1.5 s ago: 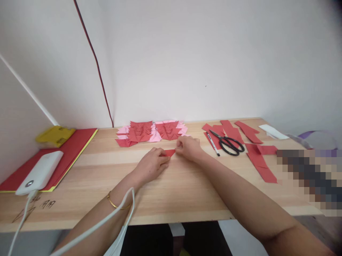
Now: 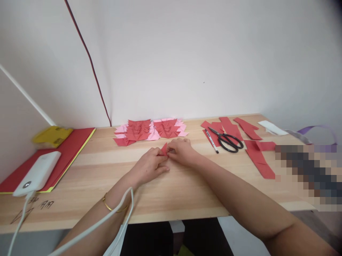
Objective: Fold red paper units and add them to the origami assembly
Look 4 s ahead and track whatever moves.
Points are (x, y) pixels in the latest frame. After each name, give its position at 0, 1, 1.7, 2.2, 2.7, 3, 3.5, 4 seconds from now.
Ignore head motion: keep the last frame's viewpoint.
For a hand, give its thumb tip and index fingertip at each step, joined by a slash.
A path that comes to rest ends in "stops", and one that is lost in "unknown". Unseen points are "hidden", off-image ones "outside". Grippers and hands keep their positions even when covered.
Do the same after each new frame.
left hand: (168, 169)/(168, 164) (169, 169)/(164, 170) (166, 164)/(167, 168) (170, 181)/(170, 172) (164, 165)/(163, 165) (165, 168)/(160, 168) stops

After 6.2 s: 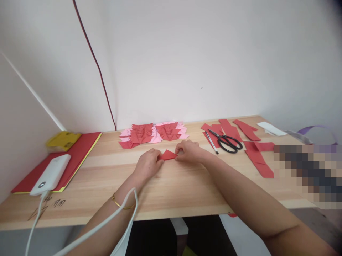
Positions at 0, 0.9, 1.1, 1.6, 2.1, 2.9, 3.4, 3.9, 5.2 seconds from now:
small folded red paper: (168, 155) (167, 152) (166, 150) (168, 146) (165, 148) (160, 151) (158, 151) (158, 149) (160, 152)
left hand: (161, 161)/(160, 160) (162, 151)/(163, 149) (163, 153)/(163, 144) (163, 150)/(160, 139) (163, 149)/(162, 143) (163, 149)/(163, 145) (162, 149)/(162, 145) (159, 146)/(164, 147) (166, 152)/(168, 155)
right hand: (177, 158)/(178, 155) (172, 156)/(170, 151) (169, 158)/(170, 152) (170, 150)/(170, 146) (165, 152)/(166, 146) (170, 146)/(170, 140) (165, 156)/(164, 154) (167, 150)/(170, 153) (168, 151)/(167, 151)

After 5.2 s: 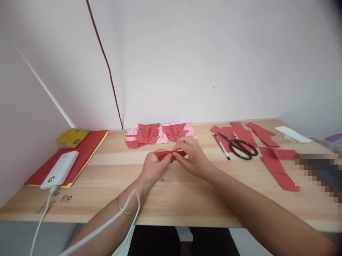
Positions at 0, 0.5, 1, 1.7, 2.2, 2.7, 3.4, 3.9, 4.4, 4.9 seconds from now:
left hand: (174, 155)/(175, 157) (176, 155)/(176, 153) (179, 161)/(176, 153) (169, 149)/(175, 153) (173, 155)/(173, 153) (172, 153)/(172, 154) (171, 152)/(170, 152) (169, 150)/(167, 149) (172, 154)/(171, 152) (174, 156)/(172, 152)

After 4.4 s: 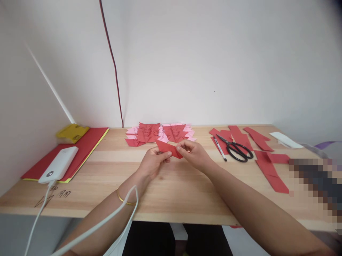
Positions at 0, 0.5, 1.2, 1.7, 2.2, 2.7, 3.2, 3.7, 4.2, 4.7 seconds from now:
left hand: (172, 153)/(171, 151) (174, 155)/(172, 152) (170, 148)/(173, 150) (172, 150)/(175, 152) (175, 153)/(175, 154) (174, 156)/(174, 159) (177, 157)/(176, 157) (178, 160)/(177, 158) (178, 157)/(177, 156) (172, 151)/(171, 153)

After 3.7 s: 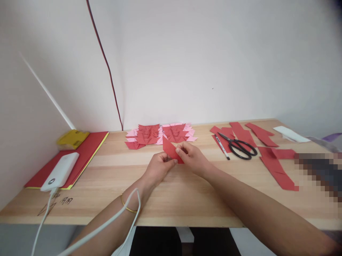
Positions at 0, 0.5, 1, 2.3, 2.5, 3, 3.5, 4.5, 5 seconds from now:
small folded red paper: (172, 150) (171, 150) (171, 150) (171, 150) (171, 151) (175, 165) (181, 166) stops
left hand: (179, 162)/(178, 160) (179, 159)/(177, 157) (173, 153)/(171, 155) (180, 162)/(178, 161) (181, 164)/(177, 169) (170, 158)/(174, 159) (178, 171)/(179, 174) (183, 181)/(179, 175) (180, 179)/(174, 181)
right hand: (177, 150)/(180, 154) (178, 150)/(179, 153) (179, 150)/(180, 154) (176, 150)/(179, 154) (176, 150)/(180, 154) (179, 159)/(179, 161) (180, 159)/(180, 159) (186, 165)/(190, 164) (191, 166)/(191, 166)

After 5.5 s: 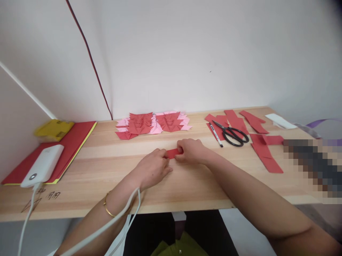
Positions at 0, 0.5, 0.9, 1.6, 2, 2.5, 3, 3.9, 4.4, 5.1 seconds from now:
left hand: (172, 168)/(167, 170) (171, 169)/(166, 171) (169, 167)/(165, 172) (167, 165)/(168, 169) (162, 165)/(160, 173) (167, 160)/(164, 156) (165, 159)/(166, 158) (166, 160)/(170, 159) (168, 160)/(170, 160) (166, 157)/(167, 162)
right hand: (178, 156)/(182, 153) (178, 155)/(183, 153) (179, 155)/(183, 153) (178, 153)/(182, 153) (178, 154)/(183, 153) (181, 151)/(181, 152) (177, 159)/(178, 156) (176, 158)/(175, 158) (178, 158)/(176, 161) (178, 158)/(179, 160)

